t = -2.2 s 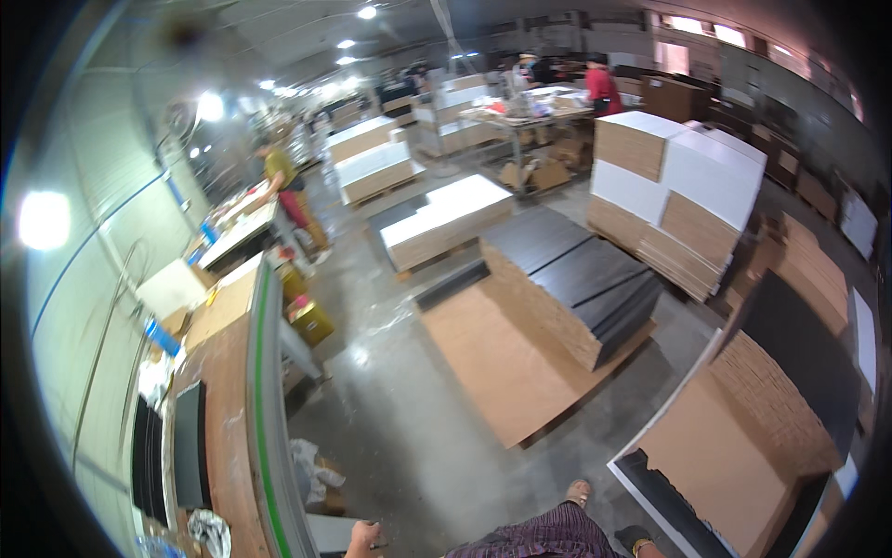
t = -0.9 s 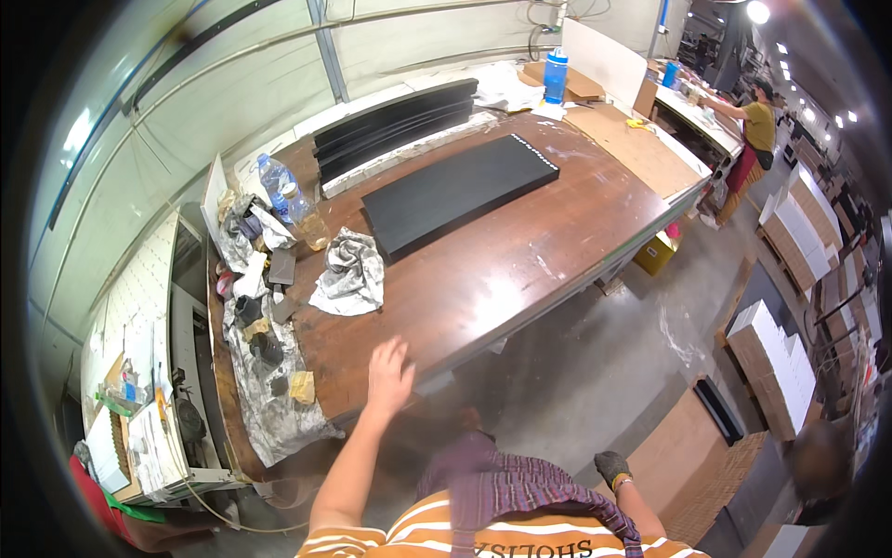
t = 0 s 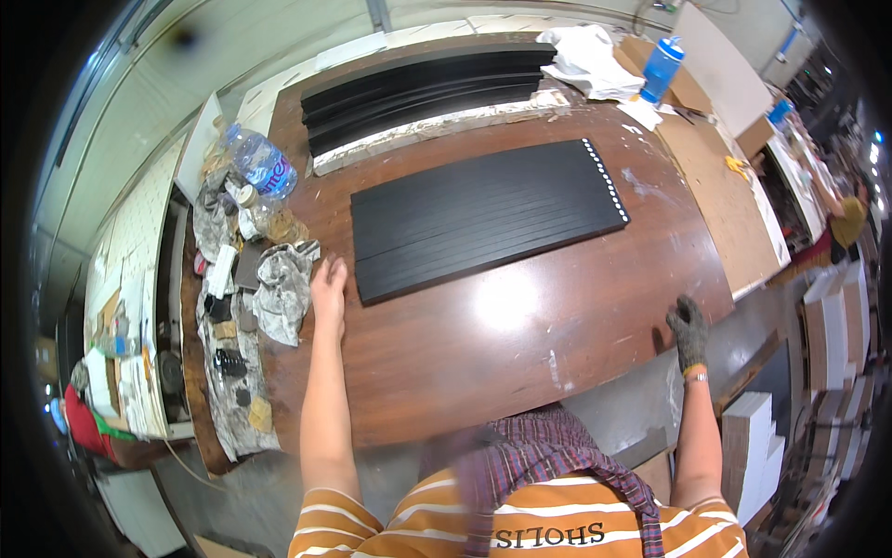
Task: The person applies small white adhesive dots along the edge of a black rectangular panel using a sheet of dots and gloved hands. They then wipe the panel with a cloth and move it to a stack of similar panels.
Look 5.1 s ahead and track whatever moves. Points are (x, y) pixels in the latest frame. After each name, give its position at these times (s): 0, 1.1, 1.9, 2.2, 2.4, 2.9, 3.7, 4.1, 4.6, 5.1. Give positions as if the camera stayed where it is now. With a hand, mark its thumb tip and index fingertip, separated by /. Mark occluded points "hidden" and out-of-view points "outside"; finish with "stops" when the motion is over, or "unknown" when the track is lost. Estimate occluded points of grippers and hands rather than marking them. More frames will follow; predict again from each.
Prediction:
bundle of about six black strips: (495, 241) (502, 241) (512, 260) (519, 309) (525, 305) (525, 309) (518, 310) stops
left hand: (348, 269)/(335, 256) (380, 313)/(338, 271) (368, 335)/(348, 285) (352, 354)/(335, 336) (355, 353)/(344, 349) (353, 351)/(347, 360) (331, 347)/(326, 353) (350, 281)/(321, 224) (366, 269)/(372, 196) (368, 275)/(375, 209)
right hand: (669, 320)/(680, 300) (604, 248)/(609, 191) (623, 256)/(616, 207) (642, 276)/(633, 256) (640, 265)/(632, 259) (640, 269)/(639, 265) (642, 244)/(640, 240) (606, 208)/(603, 149) (598, 197)/(571, 148) (609, 215)/(581, 165)

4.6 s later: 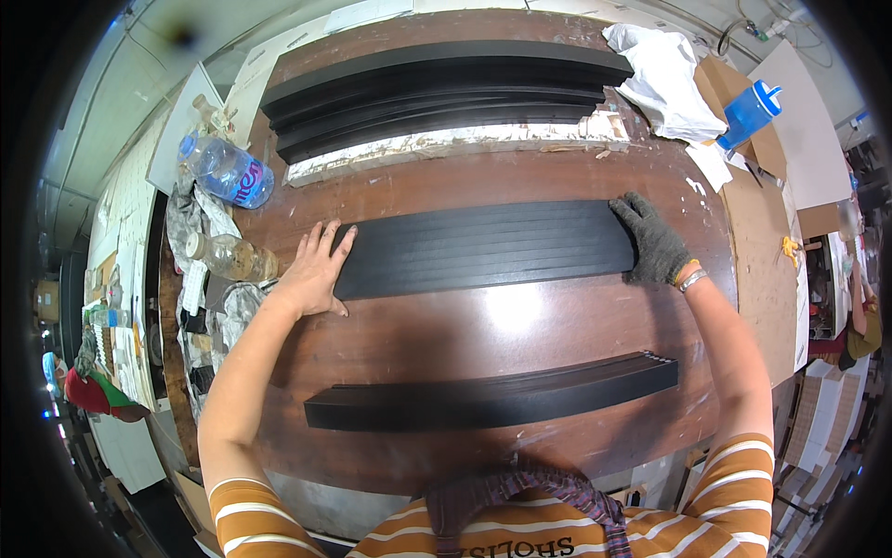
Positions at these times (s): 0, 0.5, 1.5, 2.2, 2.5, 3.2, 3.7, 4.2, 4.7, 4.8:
bundle of about six black strips: (495, 399) (495, 399) (495, 399) (495, 399) (495, 399) (495, 399) (495, 399) (515, 382) (509, 362) (503, 360)
bundle of four black strips: (484, 259) (490, 282) (487, 293) (495, 313) (525, 341) (536, 410) (536, 410) (561, 391) (556, 377) (553, 375)
bundle of three black strips: (481, 223) (489, 244) (495, 236) stops
left hand: (338, 313)/(352, 226) (339, 320)/(352, 246) (345, 336)/(337, 296) (331, 314)/(328, 301) (266, 343)/(274, 339) (244, 361)/(251, 348) (376, 427)/(350, 336) (476, 437)/(513, 377) (451, 435)/(468, 387) (447, 434)/(459, 386)
right hand: (630, 274)/(616, 204) (636, 303)/(621, 232) (641, 306)/(647, 264) (652, 298)/(649, 292) (712, 315)/(704, 303) (721, 327)/(713, 325) (698, 358)/(689, 334) (644, 391)/(658, 338) (638, 378)/(656, 327) (637, 379)/(657, 330)

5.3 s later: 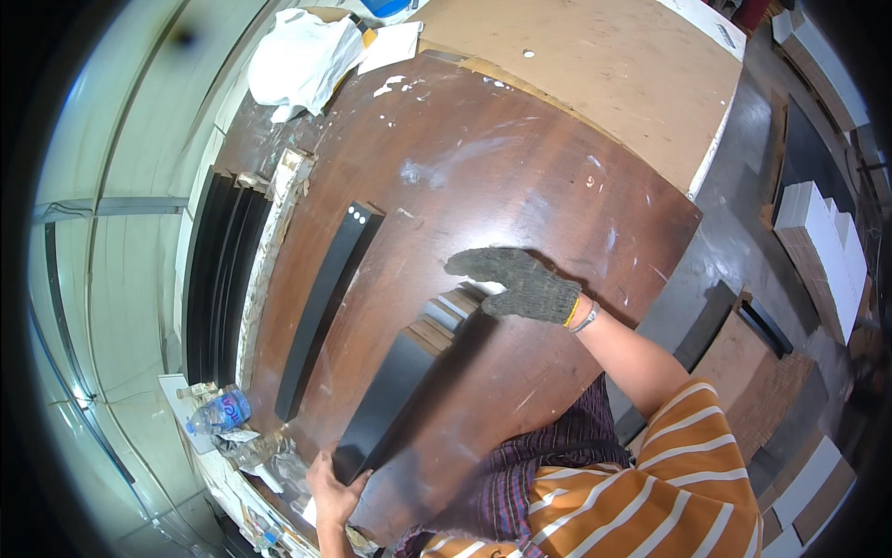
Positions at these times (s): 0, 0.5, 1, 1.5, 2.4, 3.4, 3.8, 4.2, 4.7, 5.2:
bundle of about six black strips: (414, 379) (428, 401) (428, 401) (428, 401) hidden (397, 419) (380, 432) (378, 431) (372, 437) (379, 445)
bundle of four black strips: (385, 396) (401, 421) (401, 421) (401, 421) hidden (366, 448) (353, 451) (348, 446) (343, 445) (345, 453)
bundle of three black strips: (325, 304) (325, 304) (335, 305) (333, 317) (360, 446) (350, 453) (336, 446) (314, 435) (308, 433) (309, 440)
stained gray-white cloth: (288, 469) (288, 469) (288, 469) (288, 469) hidden (304, 459) (330, 514) (406, 487) (431, 457) (460, 454)
left hand: (371, 474)/(337, 443) (285, 443)/(262, 421) (306, 421)/(279, 395) (304, 425)/(284, 407) (307, 523)/(311, 523) (315, 447)/(291, 452) (331, 515)/(326, 519) (411, 477)/(390, 478) (419, 443)/(396, 444) (453, 437)/(433, 425)
right hand: (478, 312)/(455, 264) (422, 229)/(403, 179) (400, 213)/(365, 193) (401, 218)/(375, 195) (422, 344)/(431, 326) (377, 472)/(339, 427) (372, 464)/(345, 420) (361, 443)/(326, 406) (355, 431)/(322, 402) (359, 450)/(325, 409)

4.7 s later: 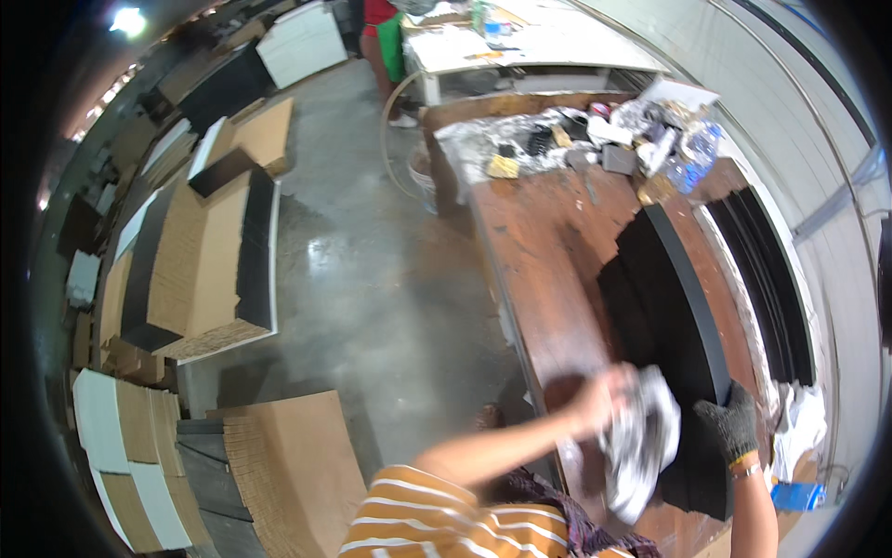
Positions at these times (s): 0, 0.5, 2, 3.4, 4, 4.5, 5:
bundle of about six black strips: (641, 352) (640, 371) (639, 394) stops
bundle of four black strips: (669, 342) (670, 351) (674, 379) stops
bundle of three black strips: (700, 328) (699, 328) (706, 365) stops
stained gray-white cloth: (638, 439) (625, 471) (642, 552) (669, 510) (667, 509) (668, 482) (569, 408)
left hand: (621, 401)/(632, 380) (611, 435)/(627, 425) (639, 534)/(651, 531) (671, 519)/(702, 492) (669, 518)/(693, 502) (673, 513)/(687, 507) (567, 387)/(574, 376)
right hand: (697, 407)/(718, 387) (694, 408)/(717, 391) (712, 363)/(713, 364) (714, 362)/(712, 360) (714, 362)/(713, 356) (713, 365)/(716, 363) (774, 439)/(759, 435)

